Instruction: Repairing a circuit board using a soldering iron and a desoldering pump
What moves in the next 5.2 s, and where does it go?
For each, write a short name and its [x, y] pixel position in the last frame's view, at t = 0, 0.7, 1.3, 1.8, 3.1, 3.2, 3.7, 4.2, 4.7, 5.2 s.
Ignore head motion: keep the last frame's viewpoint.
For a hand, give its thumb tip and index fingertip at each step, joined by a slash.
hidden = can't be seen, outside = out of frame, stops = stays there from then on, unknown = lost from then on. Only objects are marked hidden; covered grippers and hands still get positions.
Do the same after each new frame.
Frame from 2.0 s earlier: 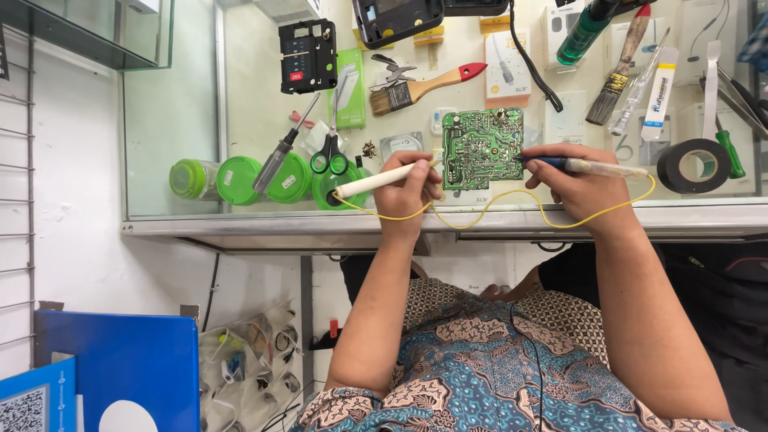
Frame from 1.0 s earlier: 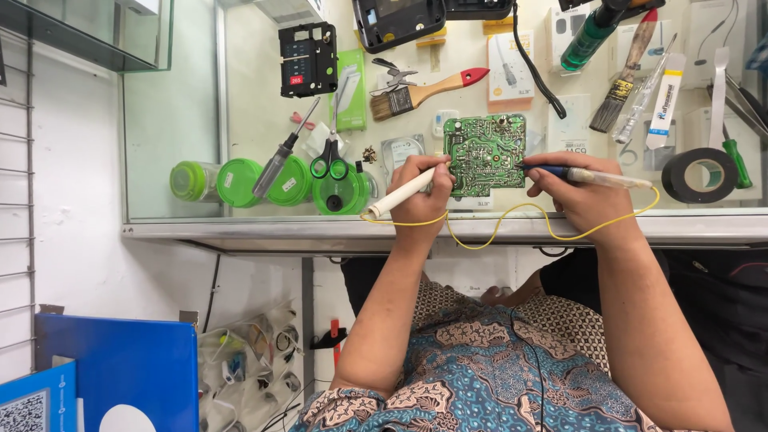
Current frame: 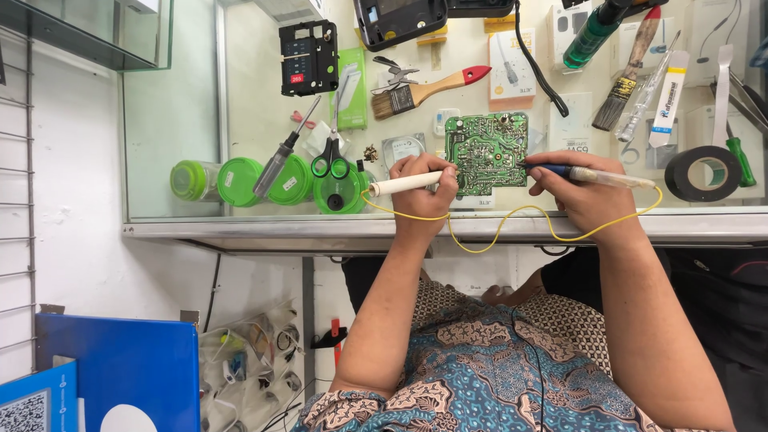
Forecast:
right hand: [534, 171]/[527, 163] [533, 171]/[526, 164] [532, 171]/[525, 164] [533, 171]/[526, 163] [533, 171]/[526, 164] [532, 171]/[526, 165] [532, 171]/[525, 164] [532, 171]/[540, 159] [532, 171]/[541, 169] [537, 168]/[543, 163]

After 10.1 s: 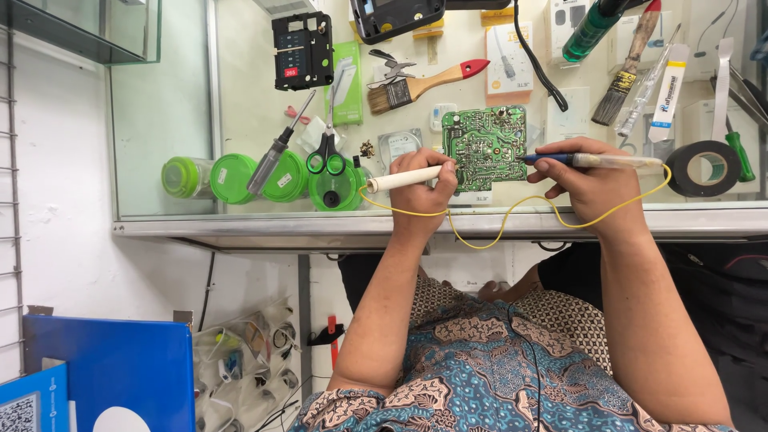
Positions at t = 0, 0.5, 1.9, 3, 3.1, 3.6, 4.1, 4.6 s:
white tester probe with yellow wire: [407, 178] [406, 177] [406, 178] [402, 148] [400, 148] [411, 157] [397, 172] [396, 188]
left hand: [449, 166]/[451, 170] [450, 165]/[450, 170] [449, 165]/[451, 170] [447, 128]/[452, 128] [445, 127]/[449, 129] [459, 131]/[463, 128] [446, 154]/[455, 153] [442, 164]/[448, 164]

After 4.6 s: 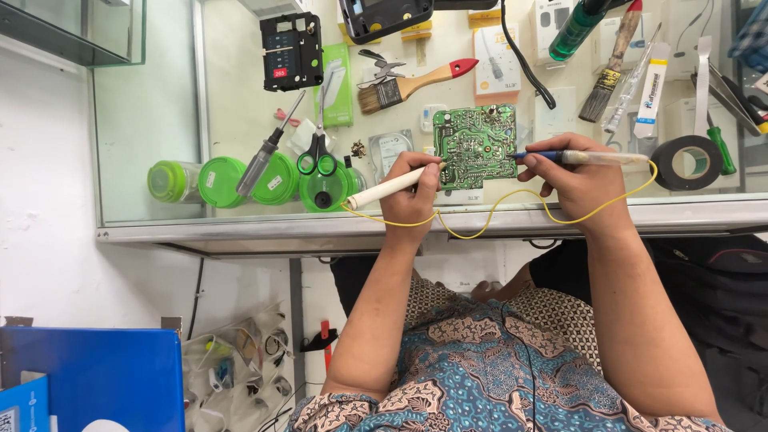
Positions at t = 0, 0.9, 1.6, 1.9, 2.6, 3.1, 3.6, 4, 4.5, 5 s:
white tester probe with yellow wire: [389, 187] [396, 144] [398, 144] [399, 143] [399, 143] [398, 135] stops
left hand: [433, 162]/[440, 162] [441, 127]/[444, 130] [443, 127]/[447, 129] [443, 126]/[446, 129] [444, 127]/[447, 130] [443, 118]/[446, 126] stops

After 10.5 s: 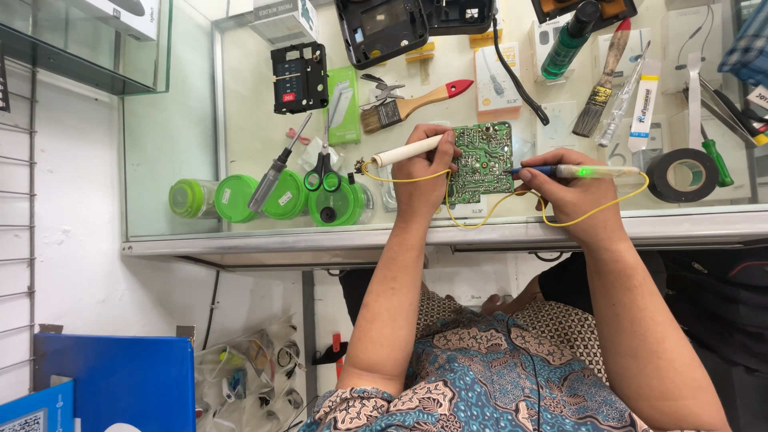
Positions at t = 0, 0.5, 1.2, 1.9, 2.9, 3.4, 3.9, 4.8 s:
green circuit board: [478, 161] [478, 161] [478, 161] [478, 161] [464, 157] [441, 220] [460, 210] [475, 239]
white tester probe with yellow wire: [409, 150] [408, 150] [408, 151] [374, 205] [482, 184] [379, 267] [379, 247] [383, 274]
blue and clear LED tester probe: [575, 172] [575, 171] [574, 171] [572, 170] [596, 175] [617, 188] [538, 239] [563, 251]
left hand: [451, 134]/[453, 135] [450, 134]/[452, 136] [449, 134]/[450, 136] [419, 186]/[422, 184] [504, 185]/[459, 145] [404, 268]/[416, 201] [402, 232]/[429, 190] [416, 229]/[400, 207]
right hand: [519, 171]/[524, 164] [519, 170]/[524, 163] [519, 170]/[525, 163] [517, 172]/[521, 164] [571, 162]/[562, 193] [569, 205]/[559, 195] [508, 238]/[499, 231] [516, 267]/[511, 265]

